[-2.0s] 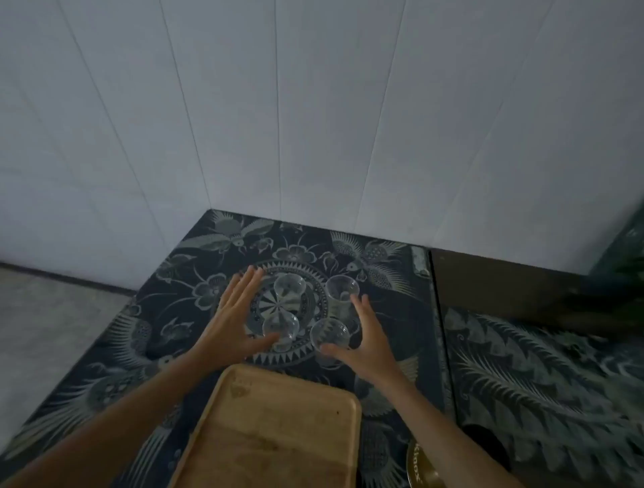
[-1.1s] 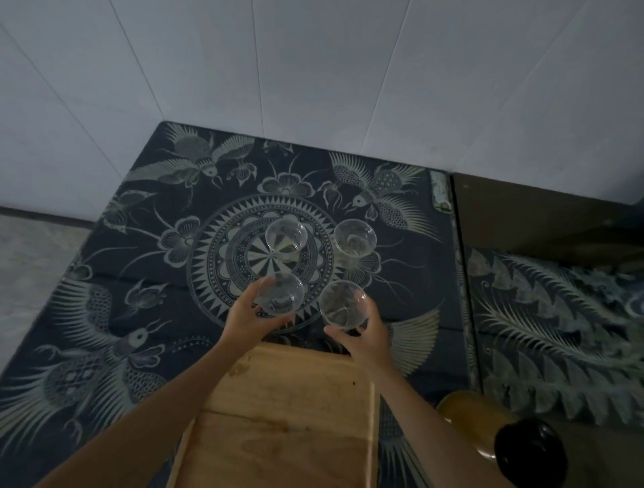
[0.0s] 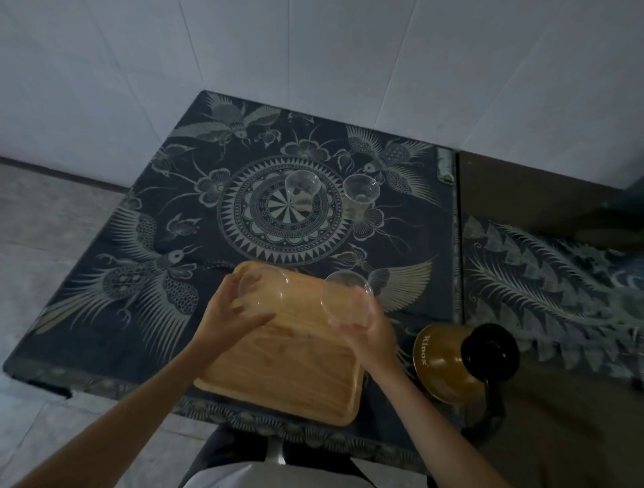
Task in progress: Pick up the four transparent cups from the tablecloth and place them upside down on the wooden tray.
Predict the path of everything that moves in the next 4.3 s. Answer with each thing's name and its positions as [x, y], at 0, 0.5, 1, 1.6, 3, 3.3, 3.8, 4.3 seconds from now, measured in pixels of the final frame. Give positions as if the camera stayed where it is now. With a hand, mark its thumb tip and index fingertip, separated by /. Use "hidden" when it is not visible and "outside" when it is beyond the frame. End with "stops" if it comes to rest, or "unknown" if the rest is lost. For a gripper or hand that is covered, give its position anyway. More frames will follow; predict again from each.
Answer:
clear plastic cup: [264, 291] [247, 352] [250, 356] stops
clear plastic cup: [346, 298] [316, 360] [312, 373] stops
clear plastic cup: [360, 190] [360, 190] [360, 190] [360, 190] [360, 190] [360, 190] [363, 191] [368, 204]
left hand: [276, 318]/[255, 276] [254, 384]/[242, 328] [250, 390]/[241, 345] [243, 407]/[228, 318] [306, 221]/[271, 182] [316, 207]/[285, 180] [310, 202]/[296, 186] [300, 210]/[285, 188]
right hand: [329, 320]/[352, 287] [299, 389]/[323, 347] [292, 398]/[315, 360] [282, 418]/[339, 356] [350, 213]/[388, 200] [345, 204]/[372, 189] [348, 205]/[370, 191] [350, 223]/[373, 206]

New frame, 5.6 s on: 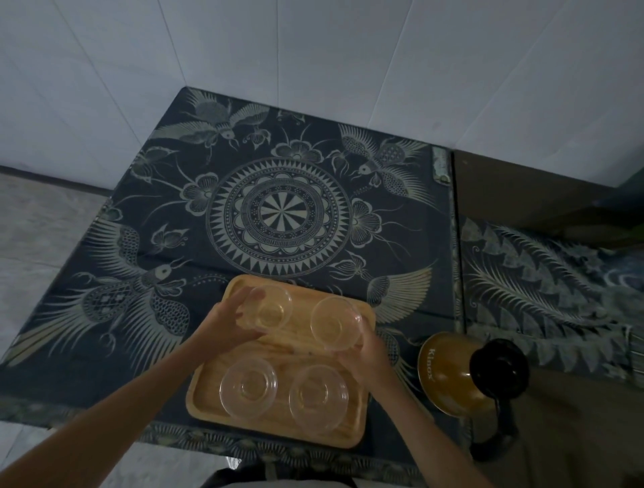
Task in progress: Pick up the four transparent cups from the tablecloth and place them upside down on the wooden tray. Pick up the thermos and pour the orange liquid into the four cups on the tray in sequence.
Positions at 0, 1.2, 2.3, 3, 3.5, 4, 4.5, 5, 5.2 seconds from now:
thermos pot with black lid and handle: [465, 373] [465, 373] [465, 373] [468, 378] [466, 370] [472, 384] [439, 412] [420, 435] [418, 437]
left hand: [270, 337]/[262, 293] [283, 362]/[267, 273] [496, 428]/[447, 336] [498, 420]/[436, 341] [503, 400]/[435, 338] [498, 413]/[448, 360] [468, 440]/[395, 393] [435, 468]/[378, 415] [438, 482]/[380, 420]
right hand: [322, 347]/[340, 314] [419, 398]/[442, 357] [506, 421]/[508, 385] [516, 399]/[511, 377] [507, 363]/[487, 343] [519, 373]/[486, 363] [474, 397]/[429, 400] [431, 418]/[382, 426] [421, 418]/[369, 428]

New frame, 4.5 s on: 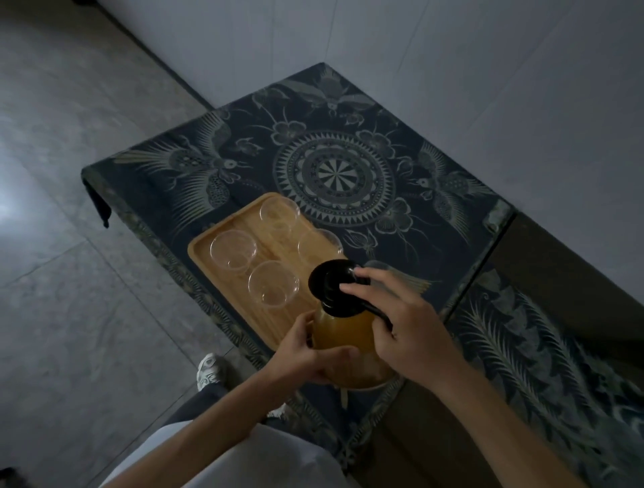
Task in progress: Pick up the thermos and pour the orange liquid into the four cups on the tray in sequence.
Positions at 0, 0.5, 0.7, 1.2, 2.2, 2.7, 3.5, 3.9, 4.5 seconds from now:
thermos pot with black lid and handle: [352, 336] [328, 343] [326, 342] [325, 344] [326, 340] [328, 338] [327, 342] [330, 344] [332, 345]
left hand: [357, 351]/[330, 310] [320, 351]/[307, 320] [315, 351]/[307, 326] [305, 351]/[308, 328] [285, 345]/[303, 325] [290, 343]/[302, 324] [287, 346]/[304, 330] [288, 348]/[306, 333] [291, 349]/[306, 335]
right hand: [380, 314]/[343, 282] [339, 309]/[301, 285] [332, 306]/[292, 284] [327, 303]/[284, 280] [319, 295]/[276, 276] [318, 292]/[276, 276] [312, 290]/[269, 277] stops

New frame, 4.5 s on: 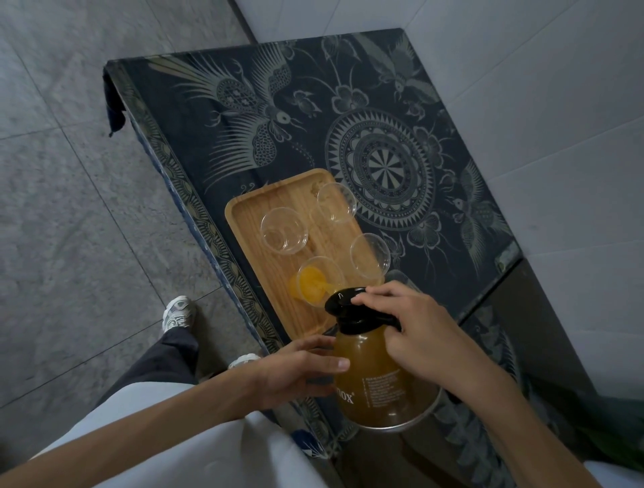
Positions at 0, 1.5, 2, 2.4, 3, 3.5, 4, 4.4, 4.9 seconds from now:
thermos pot with black lid and handle: [379, 369] [449, 373] [439, 351] [437, 335] [438, 330] [437, 326] [438, 321] stops
left hand: [347, 369]/[344, 345] [430, 360]/[418, 319] [419, 343]/[406, 312] [416, 329]/[401, 305] [414, 324]/[402, 310] [411, 316]/[404, 310] [412, 313]/[409, 309] [414, 312]/[406, 310] [414, 311]/[416, 313]
right hand: [393, 326]/[349, 294] [479, 352]/[467, 316] [465, 330]/[441, 293] [464, 312]/[430, 278] [462, 298]/[422, 267] [461, 289]/[417, 257] [461, 286]/[416, 255] stops

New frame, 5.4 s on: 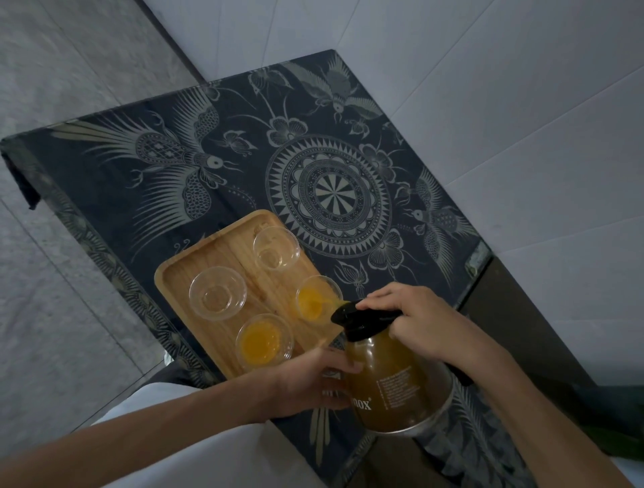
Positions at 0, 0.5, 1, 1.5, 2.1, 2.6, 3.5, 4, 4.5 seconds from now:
thermos pot with black lid and handle: [391, 377] [390, 379] [393, 380] [386, 383] [369, 384] [378, 401] [237, 394] [197, 388] [191, 384]
left hand: [363, 368]/[363, 358] [359, 371]/[362, 358] [359, 372]/[367, 366] [353, 378]/[361, 371] [340, 373]/[344, 341] [340, 377]/[360, 345] [207, 389]/[234, 334] [167, 374]/[202, 346] [165, 363]/[194, 355]
right hand: [402, 326]/[352, 306] [398, 329]/[349, 308] [400, 331]/[353, 308] [399, 332]/[351, 306] [402, 354]/[374, 302] [428, 380]/[416, 317] [282, 349]/[236, 289] [240, 346]/[207, 290] [229, 335]/[205, 287]

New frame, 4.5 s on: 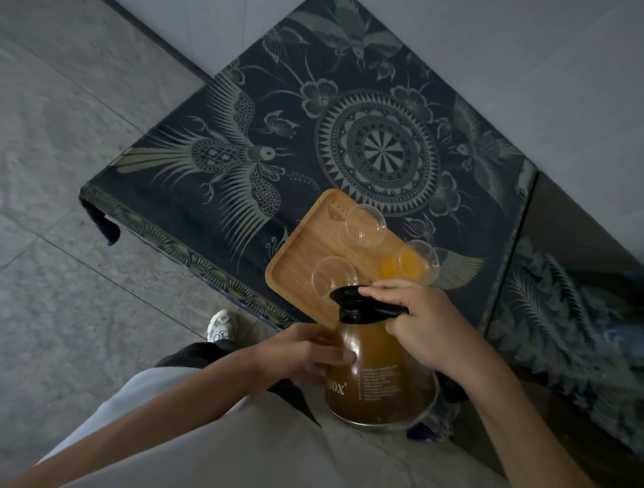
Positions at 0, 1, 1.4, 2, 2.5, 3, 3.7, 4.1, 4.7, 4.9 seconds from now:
thermos pot with black lid and handle: [378, 366] [381, 364] [387, 363] [388, 361] [393, 354] [395, 352] [400, 354] [399, 357] [409, 358] [419, 349]
left hand: [352, 356]/[349, 341] [352, 351]/[354, 343] [357, 346]/[361, 340] [356, 345]/[367, 336] [353, 343]/[367, 333] [358, 340]/[368, 329] [360, 340]/[371, 327] [358, 342]/[370, 329] [368, 341]/[374, 326] [378, 337]/[382, 321]
right hand: [396, 321]/[356, 285] [396, 312]/[356, 280] [398, 306]/[358, 278] [397, 299]/[358, 274] [399, 294]/[357, 270] [398, 290]/[355, 272] [399, 290]/[355, 272] [400, 293]/[355, 274] [422, 302]/[376, 269] [433, 298]/[391, 259]

